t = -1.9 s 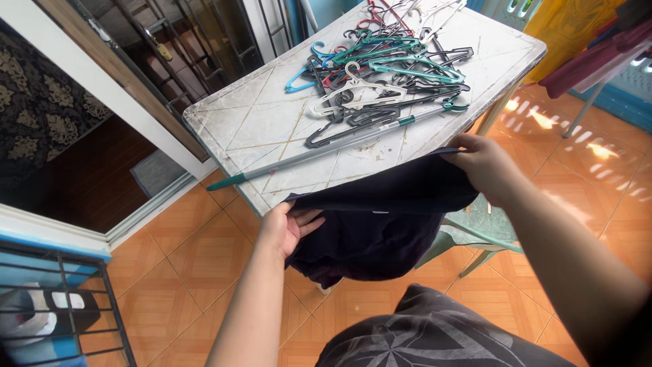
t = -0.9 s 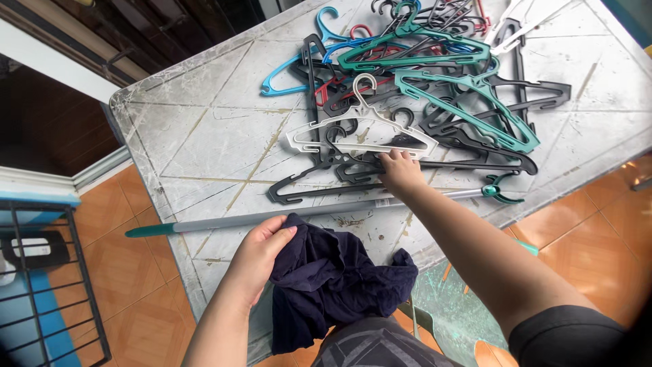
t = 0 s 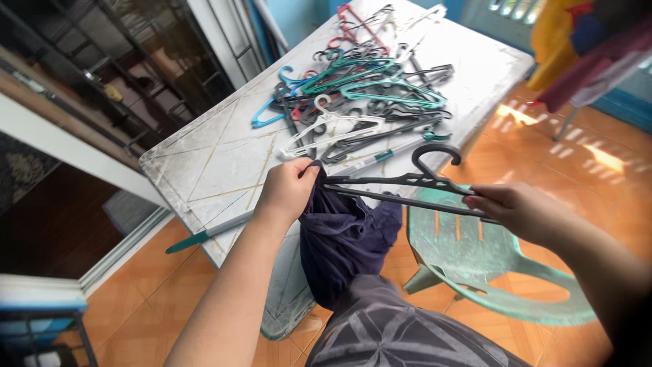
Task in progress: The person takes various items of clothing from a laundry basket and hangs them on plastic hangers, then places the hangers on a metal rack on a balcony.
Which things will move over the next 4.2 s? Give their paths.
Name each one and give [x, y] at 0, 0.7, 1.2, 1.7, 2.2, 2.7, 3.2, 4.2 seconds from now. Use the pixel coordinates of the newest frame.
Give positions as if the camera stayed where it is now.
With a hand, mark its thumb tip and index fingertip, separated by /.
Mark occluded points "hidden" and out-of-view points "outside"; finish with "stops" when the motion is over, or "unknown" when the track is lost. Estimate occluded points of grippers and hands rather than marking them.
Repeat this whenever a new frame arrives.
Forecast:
navy T-shirt: [344, 240] outside outside outside outside outside outside outside
dark gray hanger with heart cutouts: [418, 183] hidden hidden hidden outside outside outside outside
left hand: [317, 166]/[312, 170] outside unknown
right hand: [469, 205]/[473, 206] outside outside outside outside outside outside outside

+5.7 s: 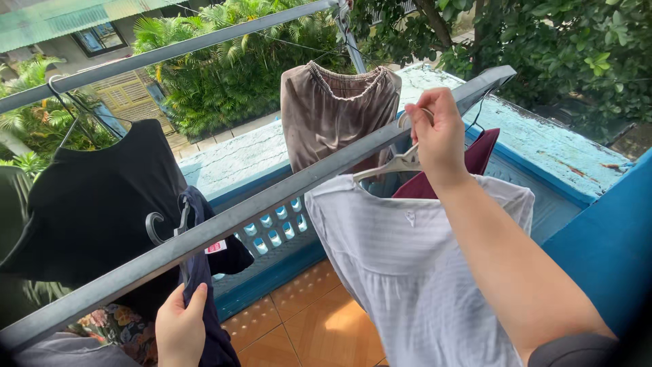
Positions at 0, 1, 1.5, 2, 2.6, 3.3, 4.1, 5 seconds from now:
navy T-shirt: [207, 270] [260, 323] [255, 270] [184, 236] [193, 225] [242, 153] [226, 148] [226, 135]
dark gray hanger with heart cutouts: [181, 226] [236, 259] [197, 228] [142, 189] [158, 152] [221, 57] [206, 62] [201, 58]
white striped blouse on a cream hanger: [418, 265] [352, 220] stops
left hand: [204, 286]/[207, 283] [197, 265]/[196, 268] [186, 239]/[186, 233] [100, 218]/[98, 217] [103, 223]/[100, 224] [186, 236]/[184, 232] [208, 267]/[212, 264] [223, 316]/[226, 313]
right hand: [408, 106]/[420, 105] [244, 251]/[240, 238] [219, 232]/[219, 227] [247, 193]/[241, 186] [224, 147]/[219, 145] [254, 61]/[249, 55] [236, 86]/[236, 79] [224, 75]/[221, 72]

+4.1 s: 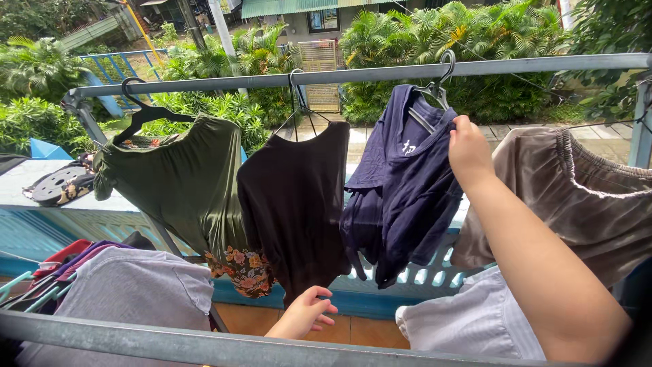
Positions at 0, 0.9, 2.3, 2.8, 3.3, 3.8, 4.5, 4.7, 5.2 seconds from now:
navy T-shirt: [402, 189] [411, 177] hidden hidden outside outside outside outside outside
dark gray hanger with heart cutouts: [433, 94] [433, 90] hidden hidden outside outside stops
white striped blouse on a cream hanger: [474, 321] [474, 321] outside outside outside outside stops
left hand: [326, 302]/[329, 297] [312, 344]/[315, 339] outside outside outside outside outside outside outside
right hand: [452, 129]/[455, 121] [446, 116]/[443, 110] unknown

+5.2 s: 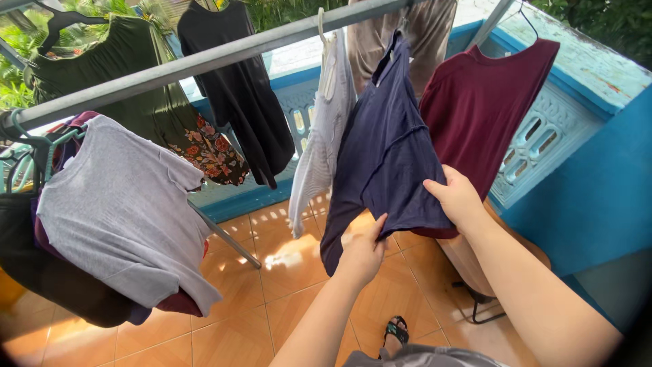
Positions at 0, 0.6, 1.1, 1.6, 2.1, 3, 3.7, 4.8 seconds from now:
navy T-shirt: [387, 163] [380, 150] [380, 150] hidden hidden hidden hidden hidden
left hand: [379, 248]/[380, 219] outside outside unknown
right hand: [426, 185]/[423, 175] [412, 304]/[399, 293] outside unknown

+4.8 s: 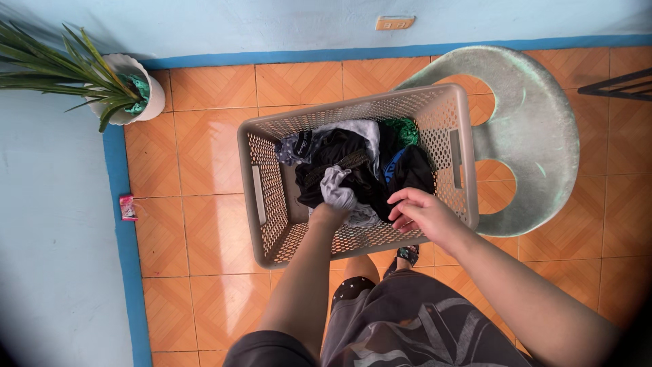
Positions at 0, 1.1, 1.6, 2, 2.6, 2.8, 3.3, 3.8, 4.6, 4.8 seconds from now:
white Memphis T-shirt: [339, 194] outside outside outside outside outside outside outside outside outside

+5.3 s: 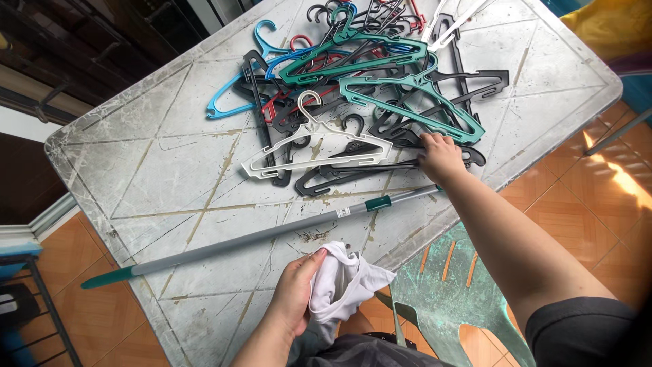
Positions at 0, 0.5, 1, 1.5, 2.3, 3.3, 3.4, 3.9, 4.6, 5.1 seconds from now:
white Memphis T-shirt: [341, 285] [340, 298] [316, 366] outside hidden outside outside hidden hidden outside
wide black hanger: [413, 151] [435, 158] outside outside hidden hidden hidden hidden hidden hidden
left hand: [321, 251]/[343, 257] [319, 262]/[339, 267] [303, 323]/[311, 326] outside unknown
right hand: [418, 159]/[422, 139] [463, 164]/[475, 156] outside outside unknown

